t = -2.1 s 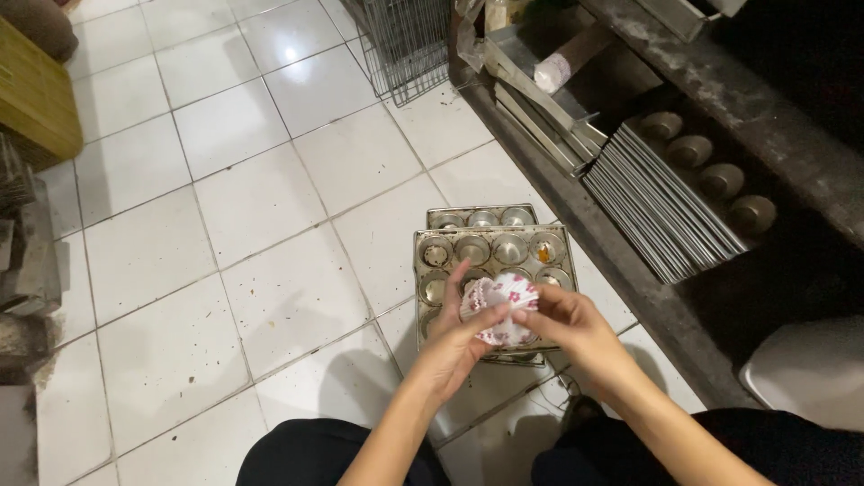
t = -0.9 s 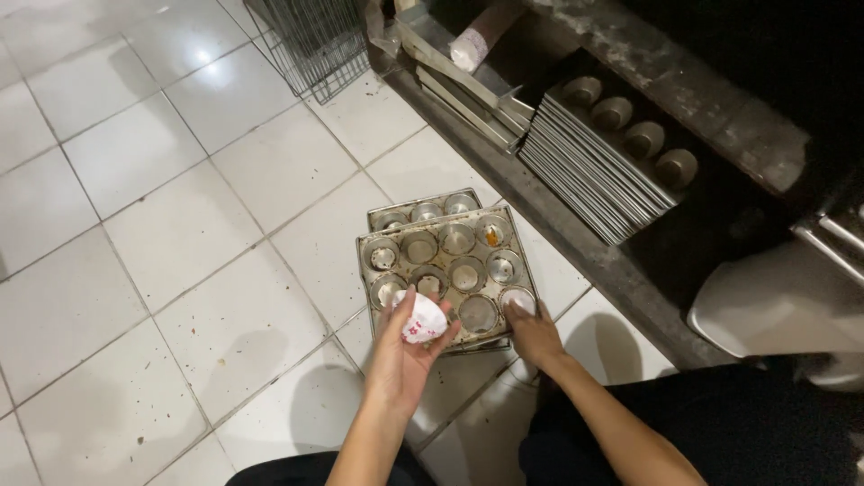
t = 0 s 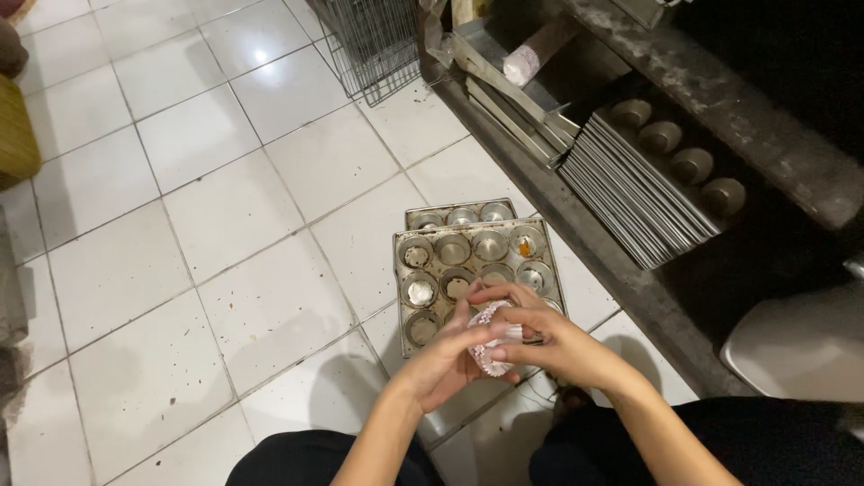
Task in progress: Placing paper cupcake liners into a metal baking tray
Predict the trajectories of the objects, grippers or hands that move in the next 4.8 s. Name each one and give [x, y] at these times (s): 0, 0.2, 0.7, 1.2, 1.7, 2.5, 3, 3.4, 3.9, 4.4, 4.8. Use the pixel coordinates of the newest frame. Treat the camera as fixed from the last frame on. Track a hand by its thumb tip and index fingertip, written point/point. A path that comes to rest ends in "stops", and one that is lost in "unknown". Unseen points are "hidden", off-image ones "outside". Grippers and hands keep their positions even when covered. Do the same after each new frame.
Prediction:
stack of floral paper liners: [494, 337] [481, 321] [465, 307] [423, 307] [434, 299] [481, 326] [465, 309] [446, 302] [447, 302] [477, 304] [487, 320]
floral paper cupcake liner: hidden hidden [502, 297] [506, 272] [489, 275] stops
floral paper cupcake liner: hidden hidden hidden hidden hidden hidden [484, 297] [524, 269] [534, 277] [530, 269] [530, 269]
left hand: [496, 329]/[486, 275] [493, 319]/[456, 272] [480, 302]/[446, 266] [420, 288]/[401, 288] [420, 280]/[428, 274] [483, 313]/[462, 265] [478, 316]/[445, 252] [461, 293]/[423, 269] [445, 285]/[426, 276] [468, 291]/[447, 255] [482, 313]/[472, 251]
right hand: [490, 355]/[474, 338] [495, 335]/[500, 333] [506, 315]/[505, 309] [514, 299]/[505, 290] [484, 285]/[482, 273] [483, 345]/[474, 335] [512, 318]/[502, 315] [530, 272]/[527, 273] [544, 301]/[530, 290] [495, 294]/[497, 303] [471, 347]/[474, 334]

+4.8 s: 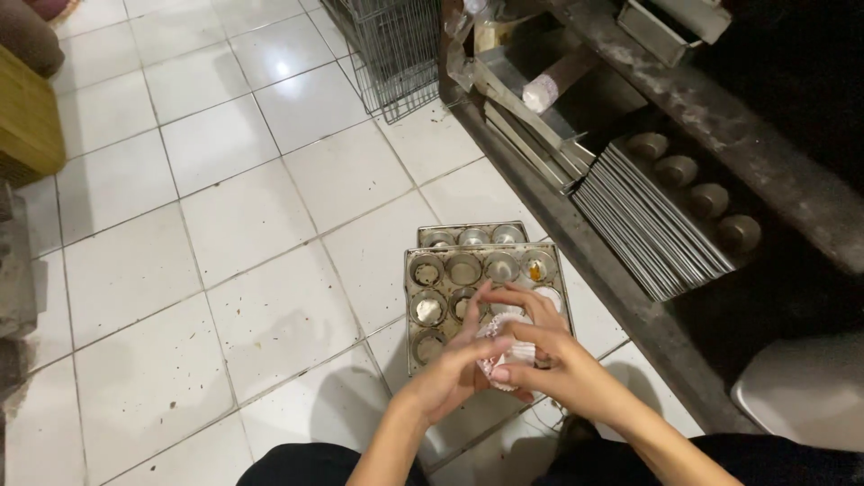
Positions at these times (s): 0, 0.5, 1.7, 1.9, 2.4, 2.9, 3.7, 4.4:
stack of floral paper liners: [508, 351] [490, 328] [486, 343] [486, 343] [486, 342] [475, 331] [441, 316] [456, 321]
floral paper cupcake liner: hidden hidden [517, 319] [514, 315] [515, 317] [517, 330] [507, 272] [500, 264]
left hand: [505, 345]/[494, 278] [503, 341]/[467, 265] [509, 324]/[511, 304] [506, 321]/[509, 301] [497, 317]/[500, 299] [478, 310]/[478, 293] [427, 296]/[441, 288] [448, 295]/[454, 284]
right hand: [491, 378]/[494, 365] [502, 351]/[519, 356] [505, 346]/[532, 351] [505, 344]/[534, 349] [503, 335]/[518, 341] [513, 351]/[513, 330] [505, 297]/[501, 281] [458, 314]/[458, 308]

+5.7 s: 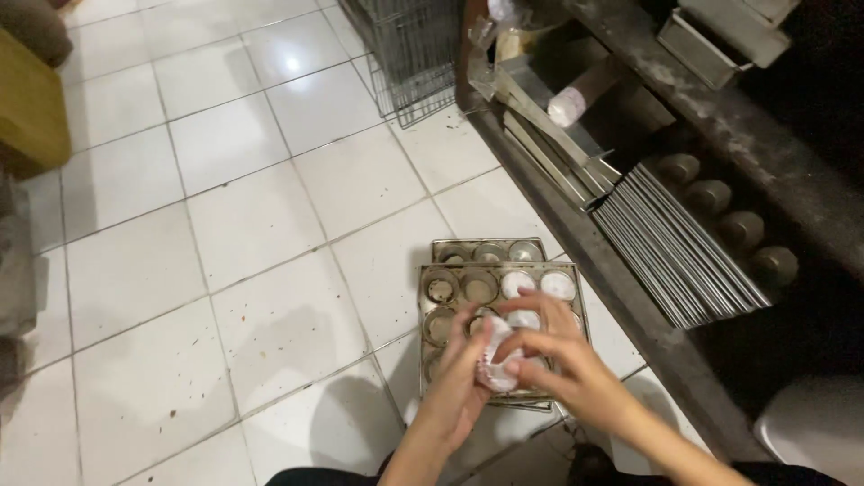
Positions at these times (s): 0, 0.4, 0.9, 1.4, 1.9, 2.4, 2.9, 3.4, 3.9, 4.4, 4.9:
stack of floral paper liners: [498, 356] [509, 387] [493, 370] [438, 335] [439, 340] [497, 377] [494, 380] [482, 360] [459, 348] [426, 348] [467, 335]
floral paper cupcake liner: hidden hidden [507, 356] [537, 332] [488, 364] hidden hidden hidden hidden [472, 362] [472, 362]
floral paper cupcake liner: hidden hidden hidden hidden hidden hidden hidden [499, 356] [506, 341] [481, 324] hidden
left hand: [484, 323]/[484, 299] [510, 352]/[495, 308] [508, 371]/[467, 295] [447, 316]/[404, 307] [429, 317]/[412, 313] [491, 360]/[472, 306] [500, 367]/[476, 302] [508, 374]/[456, 294] [479, 349]/[445, 297] [420, 332]/[411, 319] [466, 324]/[444, 299]
right hand: [502, 363]/[503, 366] [501, 395]/[488, 374] [525, 379]/[529, 377] [528, 329]/[530, 323] [494, 388]/[483, 373] [491, 396]/[488, 386] [498, 391]/[488, 388] [513, 373]/[499, 353] [518, 355]/[505, 336] [481, 348]/[474, 332] [495, 342]/[479, 327]

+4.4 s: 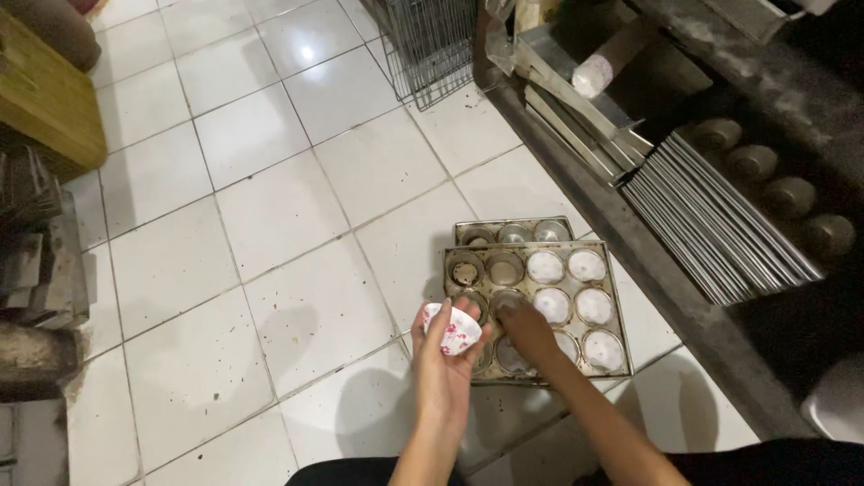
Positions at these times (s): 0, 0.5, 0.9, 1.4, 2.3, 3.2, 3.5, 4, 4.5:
stack of floral paper liners: [451, 328] [493, 315] [510, 318] [511, 331] [514, 348] [419, 307] [416, 313] [471, 322] [498, 342]
floral paper cupcake liner: [508, 305] hidden hidden hidden hidden [490, 295] [490, 295] hidden hidden
floral paper cupcake liner: hidden hidden hidden hidden hidden [527, 267] [488, 260] [483, 266] [483, 266]
left hand: [444, 312]/[436, 300] [491, 304]/[468, 280] [507, 308]/[492, 281] [515, 326]/[496, 282] [522, 338]/[497, 285] [421, 291]/[388, 293] [406, 295]/[389, 295] [467, 308]/[440, 284] [500, 330]/[478, 282]
right hand: [509, 329]/[502, 313] [521, 321]/[505, 307] [506, 345]/[489, 331] [512, 350]/[509, 343] [514, 359]/[502, 349] [526, 268]/[524, 258] [494, 279]/[486, 275] [474, 332]/[459, 327] [499, 358]/[486, 352]

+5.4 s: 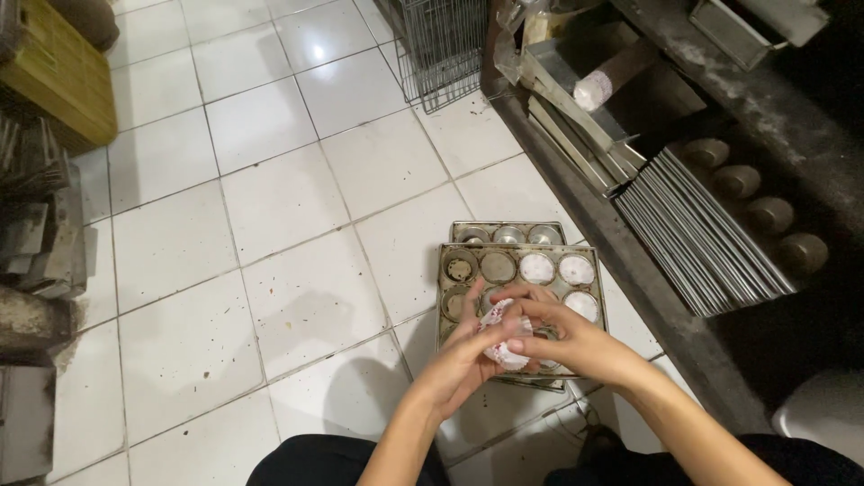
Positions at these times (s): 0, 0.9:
stack of floral paper liners: [506, 335] [487, 321]
left hand: [511, 324]/[482, 278] [498, 317]/[452, 273]
right hand: [506, 347]/[505, 342] [516, 328]/[504, 310]

